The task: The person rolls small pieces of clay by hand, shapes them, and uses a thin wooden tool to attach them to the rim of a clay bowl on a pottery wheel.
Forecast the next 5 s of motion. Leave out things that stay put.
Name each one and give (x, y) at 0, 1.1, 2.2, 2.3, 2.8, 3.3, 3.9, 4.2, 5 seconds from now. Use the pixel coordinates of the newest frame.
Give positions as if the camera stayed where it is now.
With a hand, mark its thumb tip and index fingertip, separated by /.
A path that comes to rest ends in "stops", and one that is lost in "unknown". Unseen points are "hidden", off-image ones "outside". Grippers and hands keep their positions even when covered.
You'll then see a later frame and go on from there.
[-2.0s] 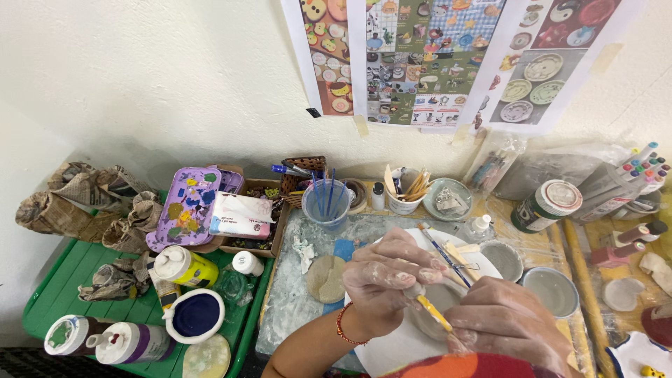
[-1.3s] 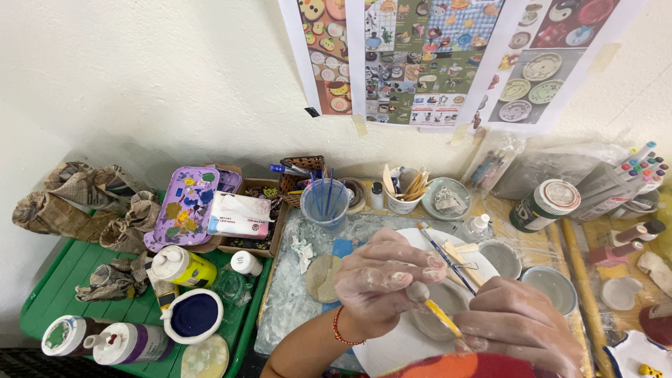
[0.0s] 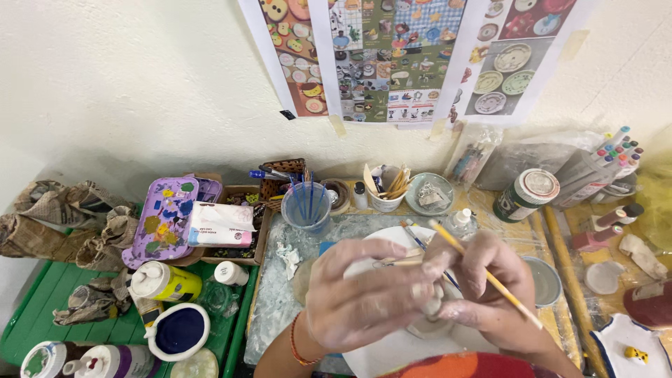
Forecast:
thin yellow wooden tool: (487, 275) (534, 258) (482, 349) (481, 350) (482, 348) (489, 346) (485, 346) stops
small grey clay piece: (433, 303) (427, 303) (442, 329) (442, 332) (442, 327) (442, 324) (439, 322) stops
left hand: (428, 309)/(428, 280) (420, 316)/(433, 320) (427, 327)/(460, 338) (425, 328)/(462, 343) (437, 336)/(457, 337) (436, 335)/(449, 332) (440, 332)/(449, 329) (440, 337)/(449, 330) (443, 334)/(444, 325)
right hand: (446, 310)/(478, 289) (561, 280)/(494, 261) (546, 366)/(489, 330) (545, 366)/(485, 328) (501, 377)/(480, 325) (520, 374)/(494, 335) (484, 360)/(480, 321) (524, 371)/(503, 339) (502, 363)/(492, 338)

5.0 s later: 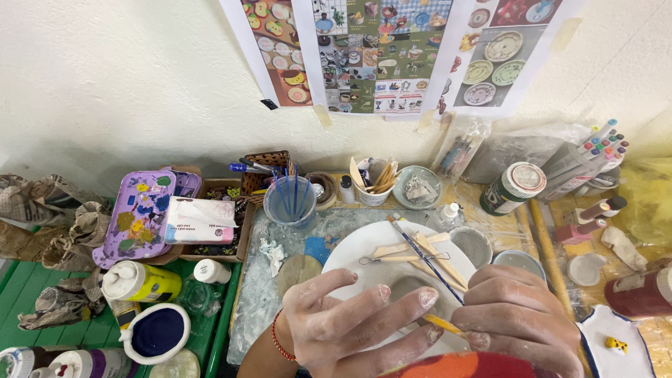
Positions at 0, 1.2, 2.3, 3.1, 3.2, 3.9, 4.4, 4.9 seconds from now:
thin yellow wooden tool: (470, 337) (508, 350) (519, 342) (511, 353) (509, 352) (489, 348) (493, 350) (520, 354)
small grey clay piece: (421, 319) (420, 326) (417, 332) (413, 329) (413, 328) stops
left hand: (428, 331)/(430, 323) (421, 349)/(428, 338) (417, 354)/(418, 344) (421, 340)/(416, 338) (418, 340)/(413, 335) (420, 351)/(417, 335) (437, 334)/(418, 334) (416, 345)/(416, 335)
right hand: (487, 358)/(478, 333) (476, 371)/(493, 330) (493, 352)/(499, 323) (471, 361)/(486, 328) (464, 356)/(485, 327) outside/(480, 333) (504, 371)/(476, 329) (476, 351)/(487, 328)

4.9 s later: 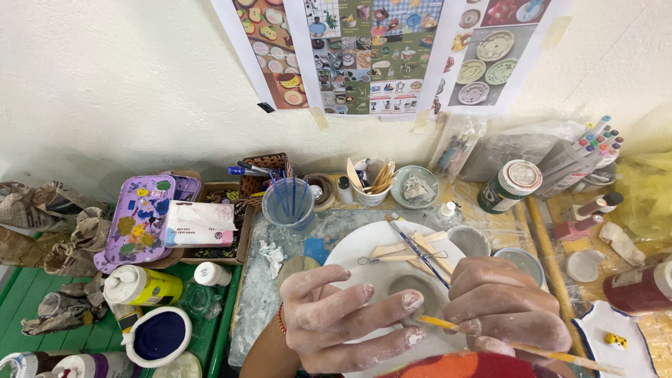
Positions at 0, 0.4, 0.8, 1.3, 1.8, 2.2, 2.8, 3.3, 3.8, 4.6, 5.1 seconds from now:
thin yellow wooden tool: (512, 345) (562, 301) (560, 291) (589, 287) (512, 342) (507, 339) (501, 331) (501, 334) (497, 328) (492, 331) (489, 333)
small grey clay piece: (411, 319) (413, 310) (412, 306) (405, 316) (403, 317) (399, 324) (398, 325) (397, 323) (395, 319) stops
left hand: (413, 340)/(411, 330) (405, 318)/(415, 322) (403, 307)/(408, 319) (409, 311)/(394, 325) (396, 318)/(401, 336) (400, 329)/(409, 341) (399, 335)/(404, 339) (402, 330)/(405, 337) (400, 333)/(402, 331) (389, 313)/(406, 317) (381, 316)/(398, 324)
right hand: (471, 345)/(480, 321) (541, 294)/(561, 281) (531, 283)/(541, 282) (569, 275)/(565, 276) (512, 346)/(508, 325) (556, 353)/(496, 323) (494, 349)/(487, 316) (546, 353)/(481, 318) (541, 354)/(477, 315) (522, 351)/(479, 314) (501, 351)/(490, 318)

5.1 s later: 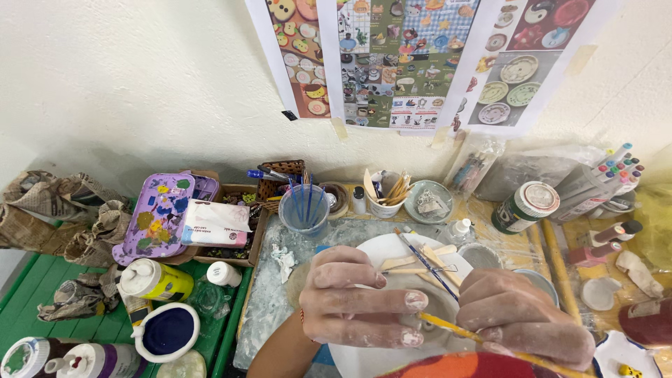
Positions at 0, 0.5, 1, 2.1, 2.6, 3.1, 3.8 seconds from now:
thin yellow wooden tool: (502, 347) (488, 348) (485, 348) (510, 345) (517, 329) (516, 315) (514, 310)
small grey clay piece: (411, 320) (414, 320) (410, 317) (411, 308) (417, 306) stops
left hand: (395, 321)/(413, 329) (400, 320)/(418, 328) (399, 315)/(414, 325) (400, 314)/(413, 323) (402, 309)/(428, 319) (402, 308)/(432, 320) (407, 306)/(435, 320)
right hand: (513, 365)/(504, 331) (503, 362)/(492, 335) (500, 366)/(486, 337) (514, 364)/(525, 330) (490, 325)/(509, 305) (490, 311)/(500, 301) (486, 307)/(500, 297)

